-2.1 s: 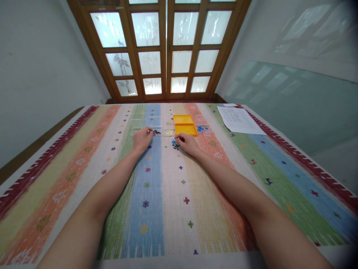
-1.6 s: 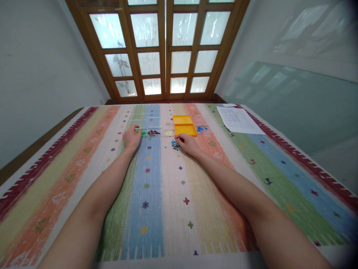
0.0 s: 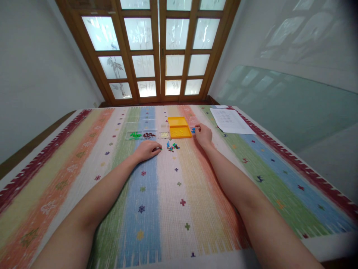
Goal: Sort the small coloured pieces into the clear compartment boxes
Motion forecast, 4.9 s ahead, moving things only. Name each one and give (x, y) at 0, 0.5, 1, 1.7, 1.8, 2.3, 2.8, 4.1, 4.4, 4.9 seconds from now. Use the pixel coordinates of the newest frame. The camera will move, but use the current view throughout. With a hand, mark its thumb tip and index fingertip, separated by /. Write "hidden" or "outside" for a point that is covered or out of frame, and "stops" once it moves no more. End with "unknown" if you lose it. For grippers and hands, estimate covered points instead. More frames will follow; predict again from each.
small green piece: (161, 149) (160, 149) (160, 148) (158, 145) (156, 142) (134, 132) hidden hidden hidden hidden
small blue piece: hidden (176, 143) (178, 139) (192, 129) hidden hidden hidden hidden hidden hidden
small blue piece: hidden hidden hidden hidden hidden hidden hidden (178, 147) (178, 146) (187, 131)
left hand: (160, 151)/(162, 150) (159, 151)/(161, 150) (159, 150)/(161, 150) (157, 146)/(159, 146) (155, 144)/(157, 143) (134, 133)/(134, 132) (145, 137)/(147, 136) (156, 146)/(158, 146) stops
right hand: (197, 128)/(195, 127) (178, 145)/(176, 146) (179, 140)/(178, 141) (193, 131)/(190, 129) (191, 131)/(188, 130) (184, 136)/(182, 135) (177, 144)/(175, 146) (182, 148)/(179, 148) (181, 149)/(181, 149) (187, 133)/(187, 133)

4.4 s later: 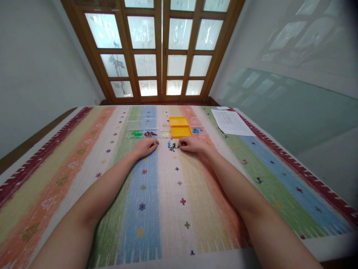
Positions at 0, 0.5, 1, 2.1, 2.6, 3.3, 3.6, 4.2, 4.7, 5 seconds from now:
small blue piece: (179, 146) (188, 131) (196, 128) hidden hidden hidden hidden hidden hidden hidden
small dark red piece: hidden hidden hidden (172, 144) (172, 142) (150, 130) hidden hidden hidden hidden
left hand: (157, 145)/(159, 145) (157, 146)/(159, 145) (158, 146)/(160, 146) (172, 145)/(172, 145) (172, 143)/(173, 143) (150, 130)/(151, 130) (165, 139)/(165, 140) (169, 143)/(169, 144) (177, 150)/(179, 149) (175, 148)/(177, 149)
right hand: (182, 149)/(182, 149) (188, 133)/(188, 133) (197, 129)/(194, 128) (181, 137)/(179, 138) (181, 137)/(179, 137) (180, 139)/(178, 140) (181, 146)/(178, 146) (176, 146)/(174, 147) (179, 140)/(177, 140) (178, 140)/(176, 141)

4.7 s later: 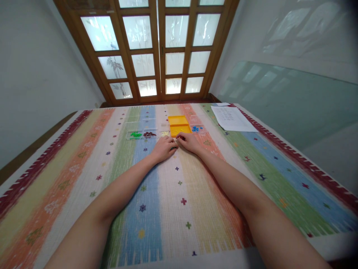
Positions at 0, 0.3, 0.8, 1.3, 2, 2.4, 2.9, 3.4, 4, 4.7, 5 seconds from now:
small dark red piece: hidden hidden (176, 148) (157, 132) hidden hidden hidden hidden hidden hidden hidden
small blue piece: hidden hidden hidden hidden hidden hidden (172, 144) (180, 135) (202, 125) hidden hidden
left hand: (176, 149)/(179, 148) (174, 147)/(177, 148) (176, 148)/(177, 149) (156, 132)/(157, 133) (150, 131)/(151, 132) (156, 134)/(157, 135) (162, 138)/(163, 139) (167, 142)/(170, 141) (173, 148)/(176, 146) (170, 141)/(172, 138) (149, 130)/(150, 130)
right hand: (178, 139)/(176, 140) (178, 139)/(176, 140) (178, 139)/(176, 140) (178, 140)/(175, 141) (177, 142)/(174, 143) (175, 145)/(172, 145) (175, 145)/(173, 146) (181, 136)/(180, 136) (201, 126)/(200, 127) (195, 127)/(193, 128) (194, 128)/(192, 128)

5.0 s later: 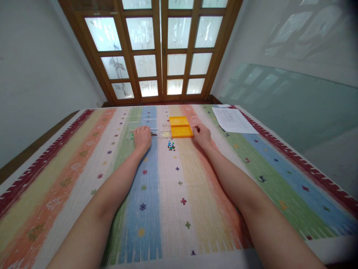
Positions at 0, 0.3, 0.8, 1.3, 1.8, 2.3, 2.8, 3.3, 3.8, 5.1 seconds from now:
left hand: (150, 130)/(151, 130) (145, 130)/(147, 129) (154, 134)/(155, 135) (152, 134)/(155, 134) (152, 134)/(156, 133) (153, 134)/(156, 134) (145, 129)/(149, 128) (159, 137)/(158, 136) (143, 128)/(146, 130) (174, 148)/(176, 147)

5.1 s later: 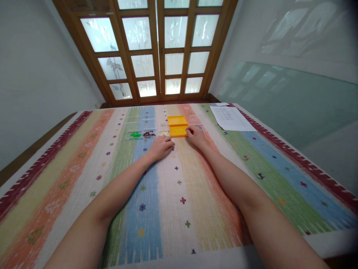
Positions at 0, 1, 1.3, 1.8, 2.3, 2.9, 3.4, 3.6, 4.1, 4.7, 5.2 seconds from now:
small green piece: hidden (157, 132) (140, 127) (135, 128) hidden hidden hidden hidden hidden hidden hidden
small green piece: hidden hidden hidden hidden hidden hidden hidden hidden (169, 142) (168, 141) (143, 129)
left hand: (173, 147)/(175, 147) (156, 133)/(158, 133) (139, 128)/(141, 126) (135, 128)/(136, 127) (164, 138)/(166, 138) (170, 144)/(173, 144) (169, 143)/(171, 144) (169, 143)/(170, 144) (168, 142)/(170, 144) (166, 142)/(169, 144) (139, 131)/(144, 131)

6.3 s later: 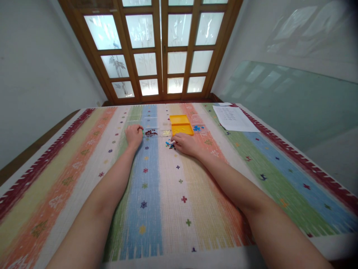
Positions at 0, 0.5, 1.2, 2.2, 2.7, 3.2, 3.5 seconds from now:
small pale yellow piece: hidden hidden (171, 144) (168, 135) hidden hidden hidden
left hand: (139, 130)/(143, 131) (154, 134)/(157, 136) (155, 134)/(157, 136) stops
right hand: (174, 143)/(172, 143) (171, 147)/(171, 147) (171, 144)/(171, 145) (171, 136)/(168, 137) (172, 146)/(169, 148) (171, 144)/(170, 144) (171, 142)/(170, 143)

